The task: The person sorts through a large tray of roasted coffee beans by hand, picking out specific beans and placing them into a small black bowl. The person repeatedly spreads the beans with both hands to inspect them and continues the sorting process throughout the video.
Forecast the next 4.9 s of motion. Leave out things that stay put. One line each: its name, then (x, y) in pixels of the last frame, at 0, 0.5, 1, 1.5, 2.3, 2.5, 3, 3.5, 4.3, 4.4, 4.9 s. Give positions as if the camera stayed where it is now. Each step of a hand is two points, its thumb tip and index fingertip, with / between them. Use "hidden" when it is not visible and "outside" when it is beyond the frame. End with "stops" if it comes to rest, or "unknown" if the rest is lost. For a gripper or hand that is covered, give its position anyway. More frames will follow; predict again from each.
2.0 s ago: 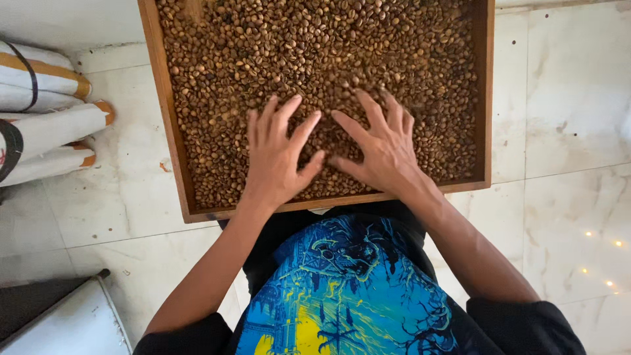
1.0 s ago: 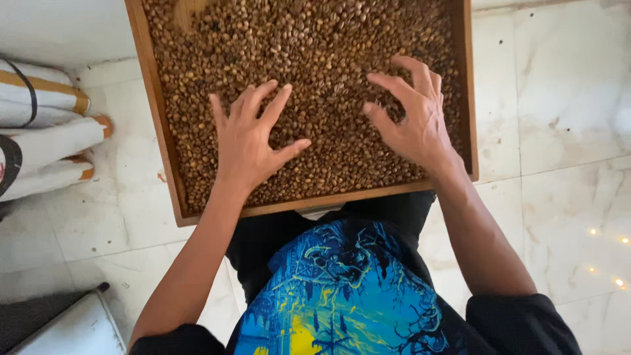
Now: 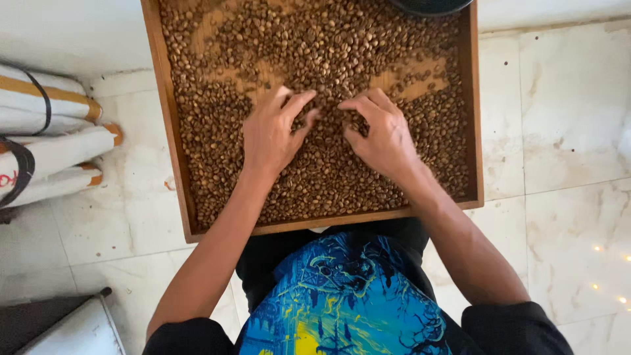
left hand: (315, 109)/(313, 93) (333, 134)/(312, 82) (336, 141)/(315, 91) (297, 166)/(271, 115) (347, 169)/(330, 115) (342, 154)/(334, 113) (346, 145)/(341, 105) (322, 104)/(324, 81) (277, 157)/(284, 150) stops
right hand: (349, 127)/(340, 107) (327, 139)/(330, 98) (331, 144)/(332, 100) (366, 165)/(374, 109) (357, 144)/(357, 107) (360, 148)/(364, 109) (372, 140)/(382, 99) (359, 144)/(362, 134) (345, 159)/(341, 154) (346, 159)/(343, 154) (330, 161)/(327, 156)

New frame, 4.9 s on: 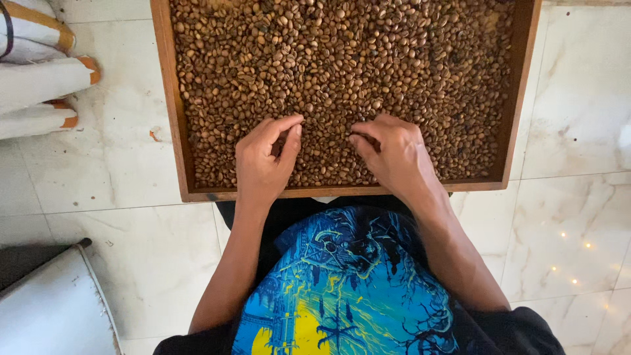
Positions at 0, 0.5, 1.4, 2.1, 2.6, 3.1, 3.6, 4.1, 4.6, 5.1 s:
left hand: (294, 123)/(302, 116) (286, 123)/(297, 114) (319, 125)/(309, 123) (359, 130)/(371, 115) (379, 127)/(391, 117) outside (376, 54)/(377, 30) (334, 80)/(318, 35) (316, 112)/(288, 55) (339, 136)/(341, 93)
right hand: (354, 136)/(350, 129) (348, 133)/(343, 128) (335, 124)/(330, 111) (383, 116)/(361, 112) (416, 125)/(410, 116) outside (497, 12)/outside (330, 123)/(336, 88) (389, 125)/(390, 91) (361, 123)/(358, 93)

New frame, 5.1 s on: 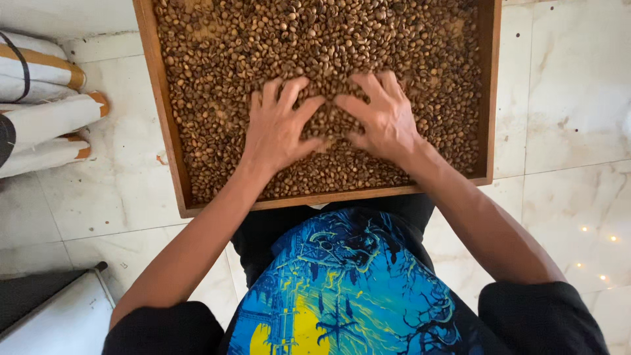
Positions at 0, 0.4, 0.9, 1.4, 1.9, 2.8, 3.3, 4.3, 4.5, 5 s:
left hand: (323, 141)/(320, 101) (318, 83)/(313, 75) (318, 91)/(289, 114) (292, 88)/(299, 101) (318, 85)/(295, 108) (288, 105)/(284, 89) (277, 116)/(282, 104) (224, 149)/(234, 137) (235, 152)/(245, 142) (244, 155)/(255, 145)
right hand: (343, 128)/(336, 100) (356, 88)/(360, 81) (373, 104)/(379, 90) (426, 98)/(417, 88) (383, 138)/(377, 131) (310, 173)/(309, 159) (330, 154)/(328, 148) (315, 162)/(315, 161) (312, 170)/(311, 166) (306, 160)/(305, 157)

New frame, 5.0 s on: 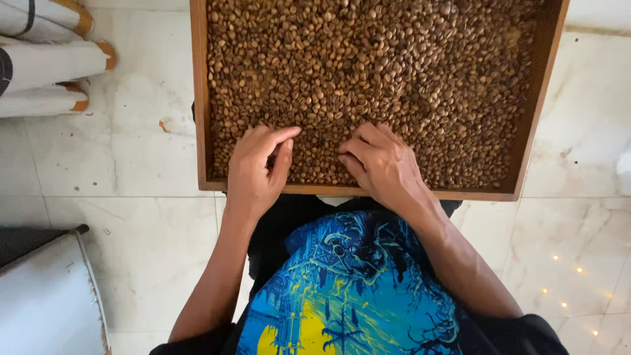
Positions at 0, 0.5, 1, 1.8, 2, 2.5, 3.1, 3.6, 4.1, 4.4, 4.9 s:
left hand: (287, 139)/(299, 131) (303, 130)/(316, 121) (304, 128)/(317, 119) (373, 95)/(370, 91) (378, 91)/(367, 90) (378, 108)/(384, 92) (389, 128)/(391, 99) (372, 133)/(370, 90) (387, 112)/(386, 86) (382, 100)/(383, 81) (424, 80)/(431, 63)
right hand: (345, 154)/(343, 151) (380, 111)/(374, 100) (396, 129)/(394, 121) (375, 108)/(378, 93) (392, 106)/(394, 94) (425, 118)/(409, 108) (430, 110)/(428, 105) (452, 110)/(448, 108) (420, 98)/(414, 87) (472, 104)/(456, 120) (465, 103)/(454, 69)

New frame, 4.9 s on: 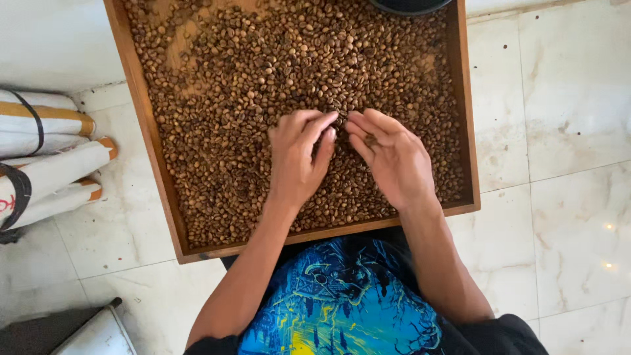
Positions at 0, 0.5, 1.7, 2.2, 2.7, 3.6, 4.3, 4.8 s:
left hand: (331, 132)/(337, 115) (363, 41)/(371, 15) (283, 148)/(283, 127) (310, 182)/(291, 140) (314, 191)/(277, 137) (304, 178)/(286, 141) (291, 184)/(258, 140) (165, 195)/(169, 173)
right hand: (379, 140)/(364, 111) (416, 6)/outside (339, 146)/(330, 129) (333, 155)/(316, 132) (325, 177)/(333, 139) (341, 167)/(332, 147) (311, 163)/(315, 118) (254, 166)/(247, 155)

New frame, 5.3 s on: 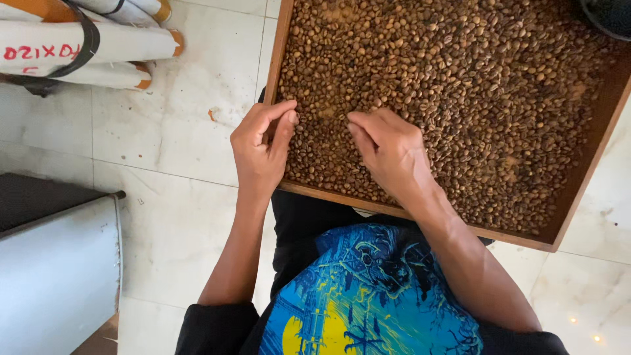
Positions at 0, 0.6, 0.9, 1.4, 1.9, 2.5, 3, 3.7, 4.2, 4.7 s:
left hand: (289, 112)/(296, 102) (265, 127)/(279, 115) (266, 135)/(279, 123) (270, 137)/(282, 125) (273, 137)/(286, 125) (306, 120)/(307, 118) (499, 113)/(508, 103) outside/(621, 4) (449, 121)/(451, 100) (462, 176)/(474, 134)
right hand: (350, 125)/(343, 120) (332, 134)/(334, 129) (332, 136)/(330, 131) (329, 137)/(331, 134) (329, 133)/(333, 132) (365, 135)/(353, 126) (504, 119)/(504, 102) outside (450, 130)/(457, 116) (475, 172)/(504, 145)

